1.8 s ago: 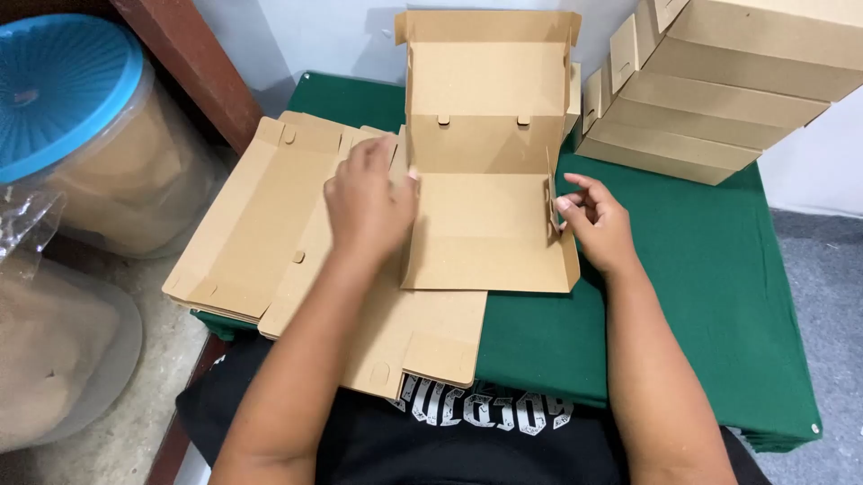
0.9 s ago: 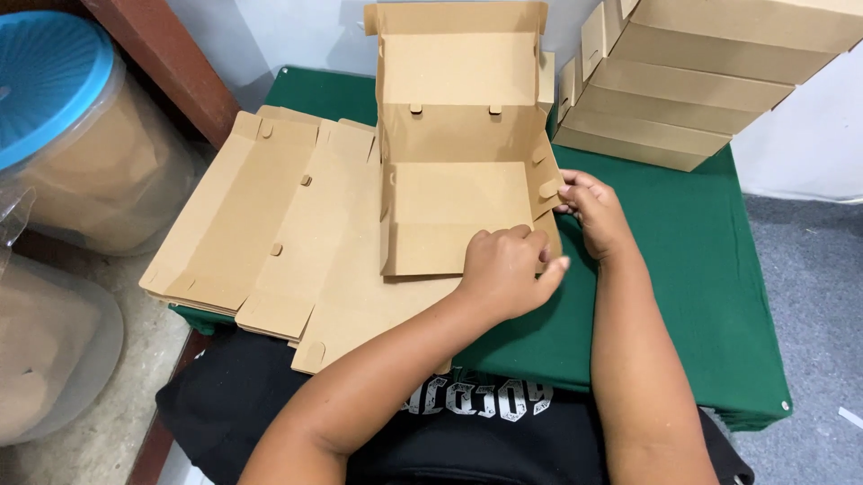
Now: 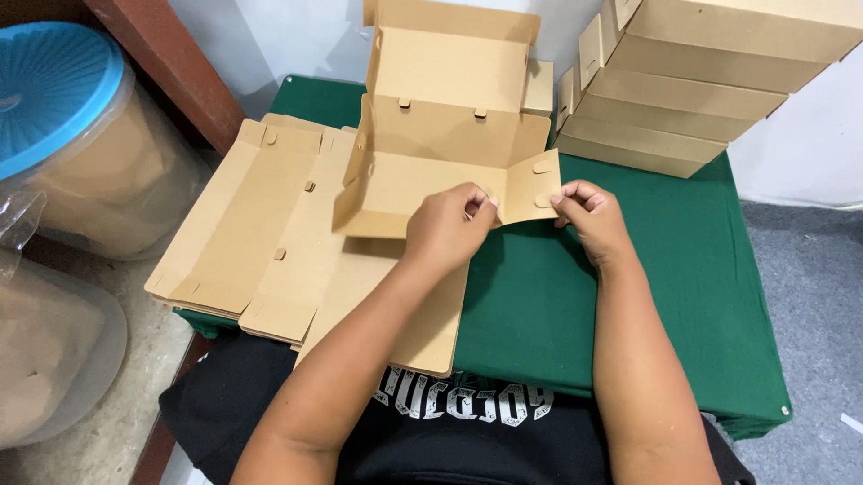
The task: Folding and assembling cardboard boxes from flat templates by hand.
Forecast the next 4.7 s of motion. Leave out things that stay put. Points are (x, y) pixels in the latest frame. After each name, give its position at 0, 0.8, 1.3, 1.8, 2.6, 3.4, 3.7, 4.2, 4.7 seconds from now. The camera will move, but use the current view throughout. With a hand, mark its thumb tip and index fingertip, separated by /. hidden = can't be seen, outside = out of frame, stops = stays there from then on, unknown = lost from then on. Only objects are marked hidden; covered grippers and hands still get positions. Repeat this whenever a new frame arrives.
brown cardboard box with hinged lid: (442, 141) (436, 137) (437, 129) (438, 128) (436, 127) (435, 121) (435, 123) (434, 122) (428, 133)
left hand: (491, 209)/(486, 216) (495, 207)/(489, 190) (481, 204)/(478, 196) (476, 202)/(473, 192) (473, 199)/(471, 187) (471, 201)/(471, 190) (480, 196)/(477, 183) (479, 203)/(485, 186) (504, 218)/(506, 203)
right hand: (555, 199)/(555, 197) (518, 195)/(519, 197) (511, 200)/(509, 197) (512, 201)/(508, 193) (506, 202)/(503, 195) (492, 207)/(492, 196) (500, 197)/(504, 192) (498, 202)/(499, 197) (514, 186)/(528, 167)

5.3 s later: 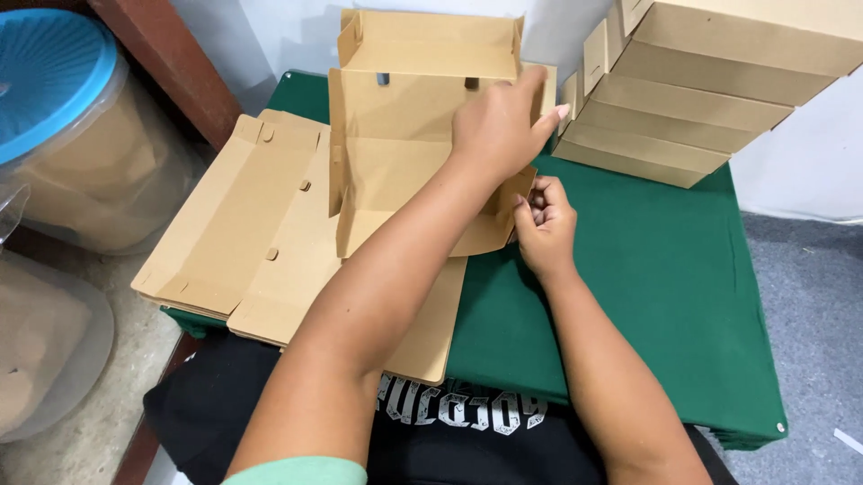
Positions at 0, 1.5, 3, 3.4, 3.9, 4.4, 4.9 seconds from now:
brown cardboard box with hinged lid: (425, 135) (434, 129) (457, 134) stops
left hand: (559, 108)/(534, 93) (520, 134)/(519, 123) (518, 190)/(509, 189) (513, 188)/(507, 189) (508, 191)/(503, 192) (508, 190)/(511, 183) (513, 198)/(516, 194)
right hand: (519, 196)/(521, 192) (538, 196)/(539, 196) (540, 187)/(542, 188) (546, 181)/(536, 190) (535, 178)/(528, 189) stops

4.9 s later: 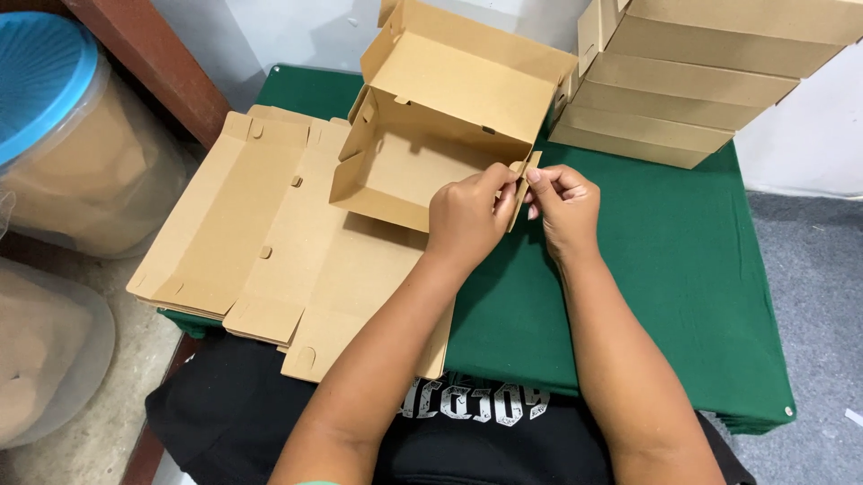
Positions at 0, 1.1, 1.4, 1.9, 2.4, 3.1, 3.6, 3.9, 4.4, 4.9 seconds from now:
brown cardboard box with hinged lid: (448, 121) (455, 152) (461, 162) (474, 143) (413, 107) (453, 105) (460, 110) (435, 153) (435, 148) (432, 165)
left hand: (507, 190)/(509, 185) (526, 204)/(530, 201) (443, 180)/(454, 126) (399, 110)/(399, 125) (369, 131)/(359, 115) (447, 154)/(393, 129) (523, 176)/(509, 171) (568, 133)/(544, 118) (520, 108)/(525, 94) (530, 149)/(539, 120)
right hand: (528, 167)/(529, 178) (534, 175)/(557, 125) (539, 174)/(574, 124) (600, 158)/(606, 126) (562, 170)/(553, 144) (521, 186)/(559, 123) (525, 185)/(568, 122) (522, 191)/(549, 134) (538, 187)/(543, 148) (560, 165)/(561, 163)

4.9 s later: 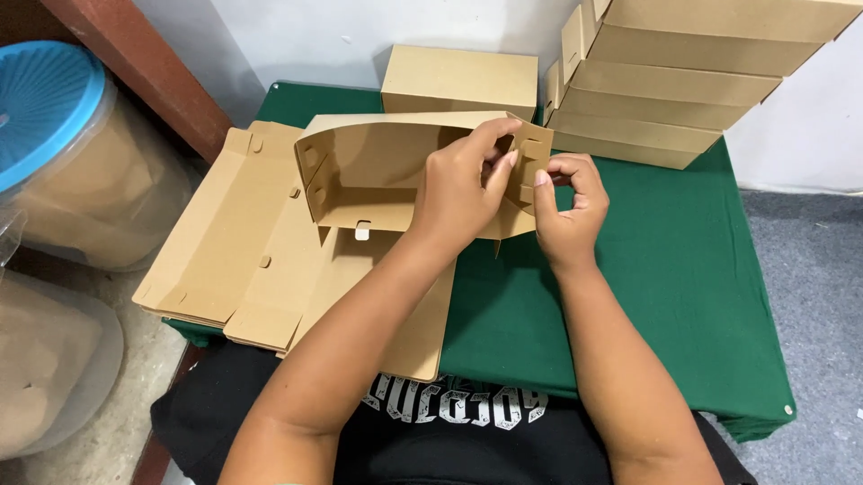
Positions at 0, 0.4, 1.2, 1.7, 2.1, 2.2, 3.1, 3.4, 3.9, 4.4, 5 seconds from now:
brown cardboard box with hinged lid: (418, 172) (417, 172) (408, 98) (422, 153) (403, 167) (401, 169) (398, 168) (400, 167) (401, 169) (404, 170) (413, 173)
left hand: (510, 155)/(517, 127) (507, 162)/(520, 140) (543, 159)/(568, 145) (507, 146)/(513, 127) (467, 183)/(467, 167) (466, 184)/(465, 168) (465, 189)/(467, 178) (464, 190)/(466, 178) (471, 188)/(444, 151) (478, 195)/(479, 169) (483, 267)/(461, 237)
right hand: (542, 169)/(544, 168) (536, 171)/(536, 164) (525, 173)/(534, 158) (545, 177)/(546, 170) (510, 181)/(511, 184) (504, 184)/(503, 187) (486, 198)/(487, 196) (484, 198)/(485, 197) (487, 193)/(495, 191) (488, 190)/(484, 179) (506, 203)/(522, 188)

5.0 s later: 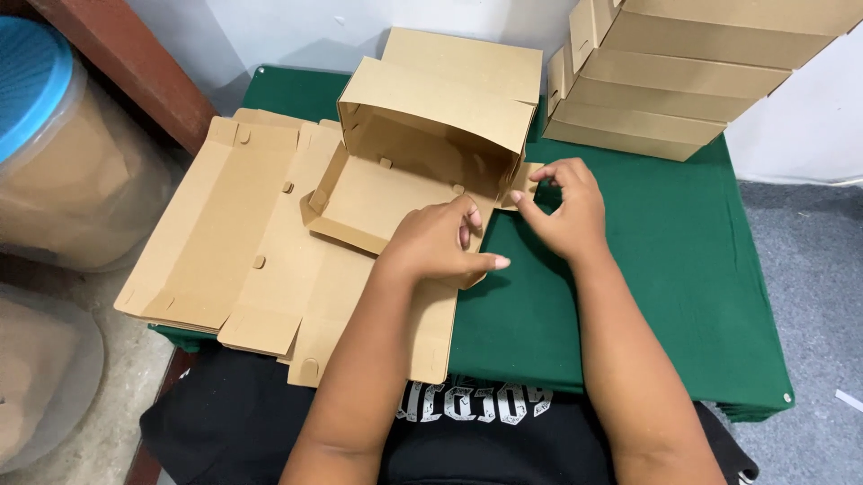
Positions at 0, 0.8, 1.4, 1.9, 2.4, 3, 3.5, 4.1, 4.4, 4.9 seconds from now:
brown cardboard box with hinged lid: (421, 164) (437, 163) (434, 166) (438, 177) (428, 177) (424, 174) (410, 173) stops
left hand: (498, 264)/(473, 232) (487, 248)/(478, 237) (500, 218)/(498, 214) (499, 224)/(494, 238) (500, 211)/(497, 213) (486, 195)/(482, 197) (478, 200)/(475, 191) (476, 200)/(472, 186) (478, 199)/(477, 186) (483, 200)/(483, 185)
right hand: (516, 196)/(534, 180) (540, 176)/(544, 183) (561, 163)/(553, 164) (572, 157)/(570, 162) (568, 156)/(565, 161) (553, 161)/(552, 167) (516, 189)/(522, 195) (503, 200)/(511, 204) (509, 198)/(518, 203) (502, 200)/(505, 201)

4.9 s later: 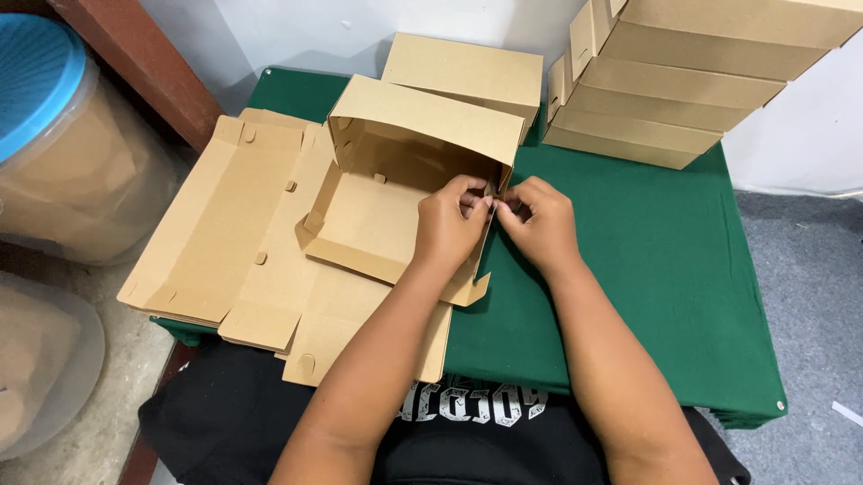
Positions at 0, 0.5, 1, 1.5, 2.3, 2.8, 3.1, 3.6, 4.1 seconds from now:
brown cardboard box with hinged lid: (411, 178) (413, 175) (425, 168) (430, 165) (433, 164) (427, 162) (426, 161) (421, 155) (422, 155)
left hand: (482, 202)/(483, 187) (483, 194)/(488, 181) (522, 230)/(497, 193) (497, 219)/(494, 221) (527, 267)/(497, 251) (520, 265)/(504, 247) (509, 250)/(500, 251) (471, 227)/(474, 227) (472, 227)/(473, 225)
right hand: (501, 203)/(504, 204) (504, 199)/(507, 199) (515, 190)/(509, 175) (523, 193)/(523, 162) (508, 228)/(512, 234) (516, 215)/(516, 221) (518, 212)/(518, 219) (513, 223)/(513, 224) (502, 223)/(500, 226)

